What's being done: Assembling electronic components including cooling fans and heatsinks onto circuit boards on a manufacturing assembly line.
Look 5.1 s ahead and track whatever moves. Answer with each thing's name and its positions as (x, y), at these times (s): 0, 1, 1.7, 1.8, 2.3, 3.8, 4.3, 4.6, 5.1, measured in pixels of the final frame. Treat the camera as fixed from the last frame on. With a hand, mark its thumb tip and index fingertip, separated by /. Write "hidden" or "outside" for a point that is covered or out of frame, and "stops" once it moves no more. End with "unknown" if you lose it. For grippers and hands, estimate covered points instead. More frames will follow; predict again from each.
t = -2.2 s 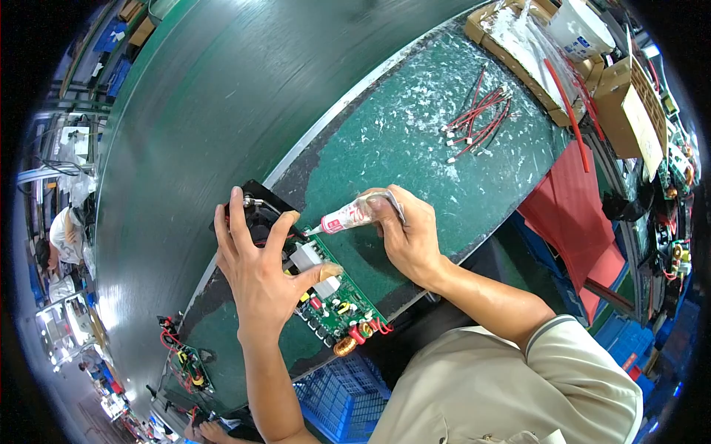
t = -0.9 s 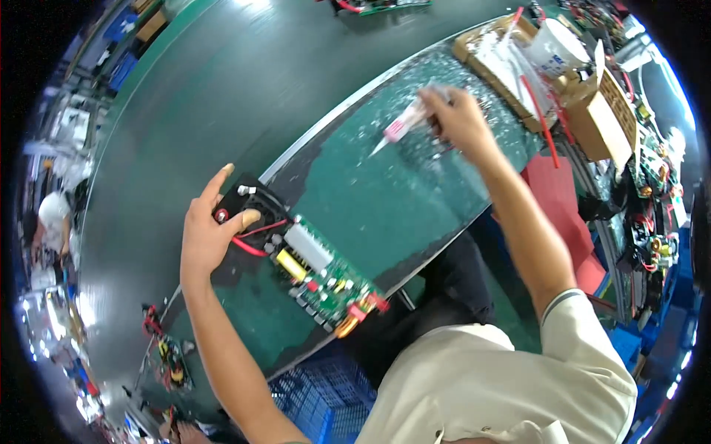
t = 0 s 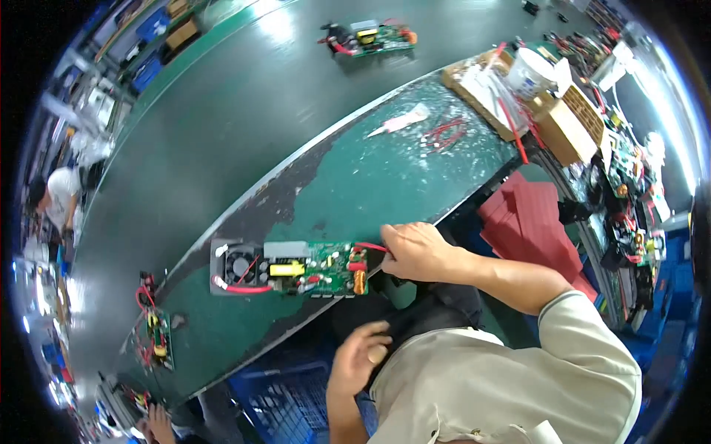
thin red and black connector wire: hidden hidden (430, 161) (406, 194) (375, 215) (341, 208) (312, 229) (313, 229) (302, 233)
left hand: (382, 350)/(382, 326) (411, 203)/(396, 184) (383, 236)/(375, 220) (367, 242)/(362, 224) (342, 258)/(338, 248) (297, 275)/(278, 259) (330, 293)/(303, 258) (328, 295)/(304, 257) (328, 286)/(300, 255)
right hand: (389, 254)/(396, 244) (431, 136)/(426, 131) (457, 133)/(455, 132) (432, 170)/(429, 171) (383, 209)/(383, 202) (324, 235)/(321, 233) (309, 245)/(305, 241) stops

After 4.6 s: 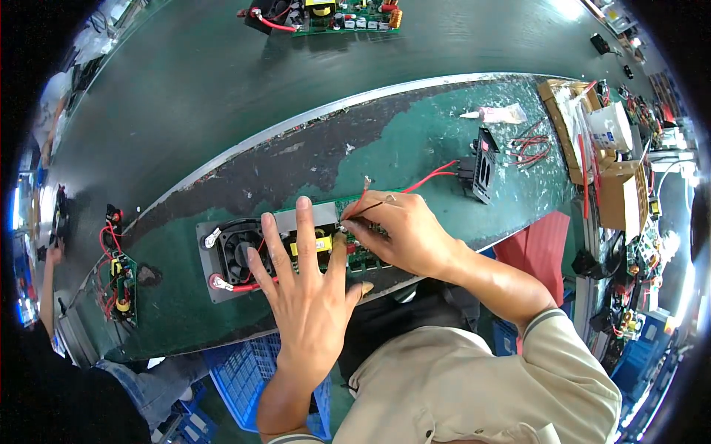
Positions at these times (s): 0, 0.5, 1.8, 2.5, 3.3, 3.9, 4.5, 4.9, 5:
black socket end panel: (482, 165) (482, 165) (482, 165) (468, 160) (479, 177) (475, 167) (477, 180) (464, 149) (453, 149)
thin red and black connector wire: (364, 208) (348, 208) (400, 249) (361, 248) (393, 241) (366, 245) (383, 231) (388, 201) (386, 205)
left hand: (356, 290)/(341, 239) (359, 281)/(335, 234) (398, 259)/(405, 247) (396, 235)/(403, 220) (394, 250)/(410, 235) (392, 235)/(394, 222) (396, 230)/(403, 218) (405, 190)/(407, 177) (401, 192)/(404, 180)
right hand: (354, 228)/(353, 221) (346, 225)/(346, 216) (412, 252)/(406, 245) (488, 182)/(489, 153) (416, 248)/(416, 240) (489, 193)/(494, 168) (474, 209)/(481, 183) (457, 181)/(455, 174) (446, 181)/(444, 176)

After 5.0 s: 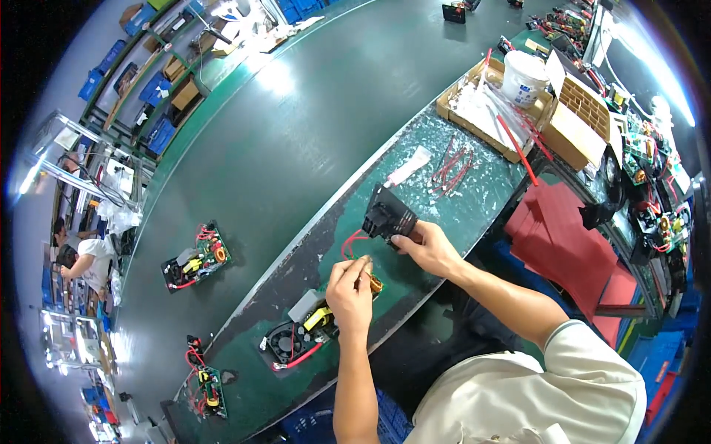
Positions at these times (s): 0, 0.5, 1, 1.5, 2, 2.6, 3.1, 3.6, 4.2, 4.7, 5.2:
black socket end panel: (390, 215) (366, 232) (360, 241) (365, 240) (358, 253) (368, 230) (369, 231) (354, 226) (351, 235) (360, 247) (380, 216)
thin red and black connector wire: (355, 280) (346, 285) (347, 284) (347, 286) (348, 289) (344, 282) (342, 281) (338, 267) (340, 267) (351, 267) hidden
left hand: (362, 267)/(360, 258) (358, 273)/(357, 261) (358, 272)/(356, 264) (358, 274)/(355, 266) (357, 277)/(354, 269) (358, 284)/(358, 271) (358, 278)/(360, 266) (346, 262)/(346, 252) (344, 265)/(346, 253) (355, 265)/(355, 261) (245, 299)/(237, 291)
right hand: (395, 241)/(397, 237) (379, 258)/(376, 247) (377, 264)/(369, 241) (379, 266)/(372, 247) (380, 274)/(367, 246) (384, 259)/(404, 260) (383, 260)/(390, 250) (362, 248)/(362, 236) (366, 256)/(359, 232) (373, 266)/(364, 239) (392, 240)/(395, 229)

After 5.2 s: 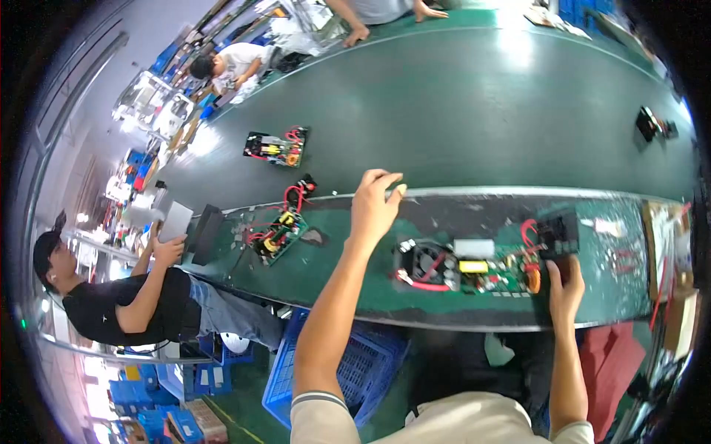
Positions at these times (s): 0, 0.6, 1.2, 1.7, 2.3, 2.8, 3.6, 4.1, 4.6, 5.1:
black socket end panel: (558, 234) (584, 264) (560, 234) stops
black socket end panel: hidden hidden (297, 145) (297, 145) (271, 135) (260, 134) (243, 134) (225, 131) stops
left hand: (402, 189)/(399, 176) (277, 134)/(277, 157) (239, 274)/(231, 276) (269, 275)/(263, 277) (271, 273)/(264, 277) (271, 273)/(264, 277) (272, 273)/(268, 281) (273, 272)/(268, 276) (272, 271)/(267, 274) (251, 153)/(253, 158)
right hand: (554, 263)/(561, 256) (580, 296)/(580, 293) (581, 327)/(582, 336) (299, 130)/(292, 127) (282, 128)/(279, 130) (278, 136)/(278, 136) (276, 134)/(273, 132) (307, 131)/(301, 119) (337, 148)/(334, 141) (260, 204)/(278, 206)

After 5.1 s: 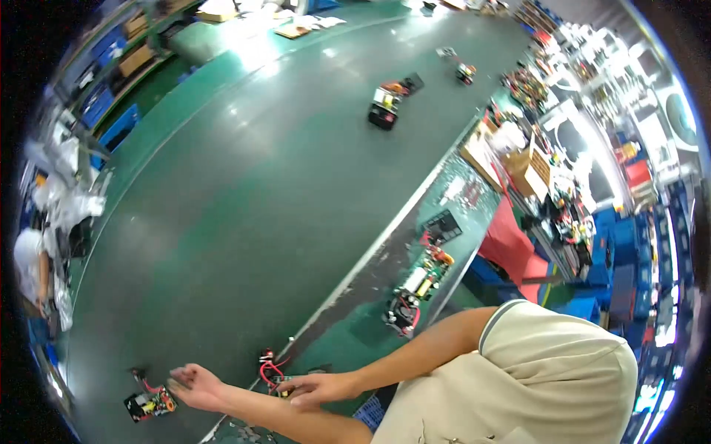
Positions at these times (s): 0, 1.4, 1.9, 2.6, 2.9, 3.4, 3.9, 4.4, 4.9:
green circuit board with cooling fan: (418, 289) (418, 289) (424, 281) (427, 276) stops
left hand: (183, 369)/(191, 371) (357, 367)/(345, 360) (437, 276)/(425, 260) (440, 272)/(423, 260) (437, 272)/(422, 260) (440, 281)/(429, 271) (462, 324)/(448, 313) (460, 324)/(450, 316) (371, 359)/(354, 363)
right hand: (308, 388)/(292, 376) (468, 234)/(467, 231) (446, 266)/(443, 241) (446, 268)/(443, 246) (444, 267)/(442, 246) (457, 258)/(450, 237) (455, 165)/(457, 160) (512, 184)/(501, 171) (502, 165)/(503, 161)

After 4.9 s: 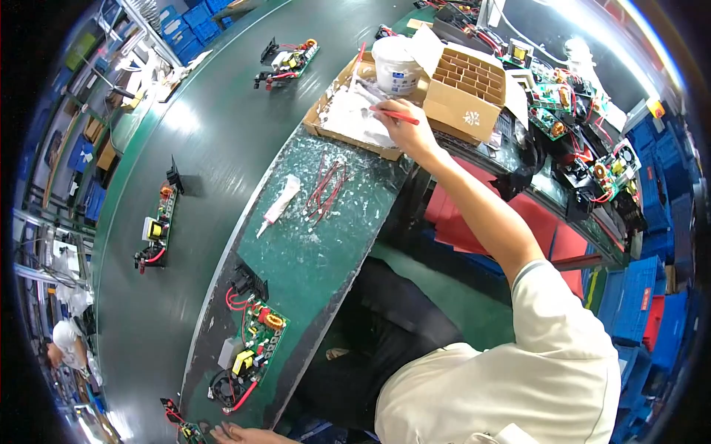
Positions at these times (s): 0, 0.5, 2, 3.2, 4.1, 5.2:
green circuit board with cooling fan: (247, 355) (247, 355) (247, 354) hidden (241, 359) (194, 373)
black socket end panel: (249, 282) (249, 282) (249, 282) (249, 282) (249, 282) (216, 338)
long red applicator stick: (396, 115) (410, 116) (298, 311) (282, 334) (276, 339) (334, 221)
left hand: (229, 430)/(213, 430) (233, 425)/(214, 424) (292, 348)/(235, 351) unknown
right hand: (378, 116)/(380, 108) (385, 123)/(385, 117) (282, 341)/(275, 331) (272, 358)/(263, 353) (270, 363)/(258, 362) (314, 288)/(286, 288)

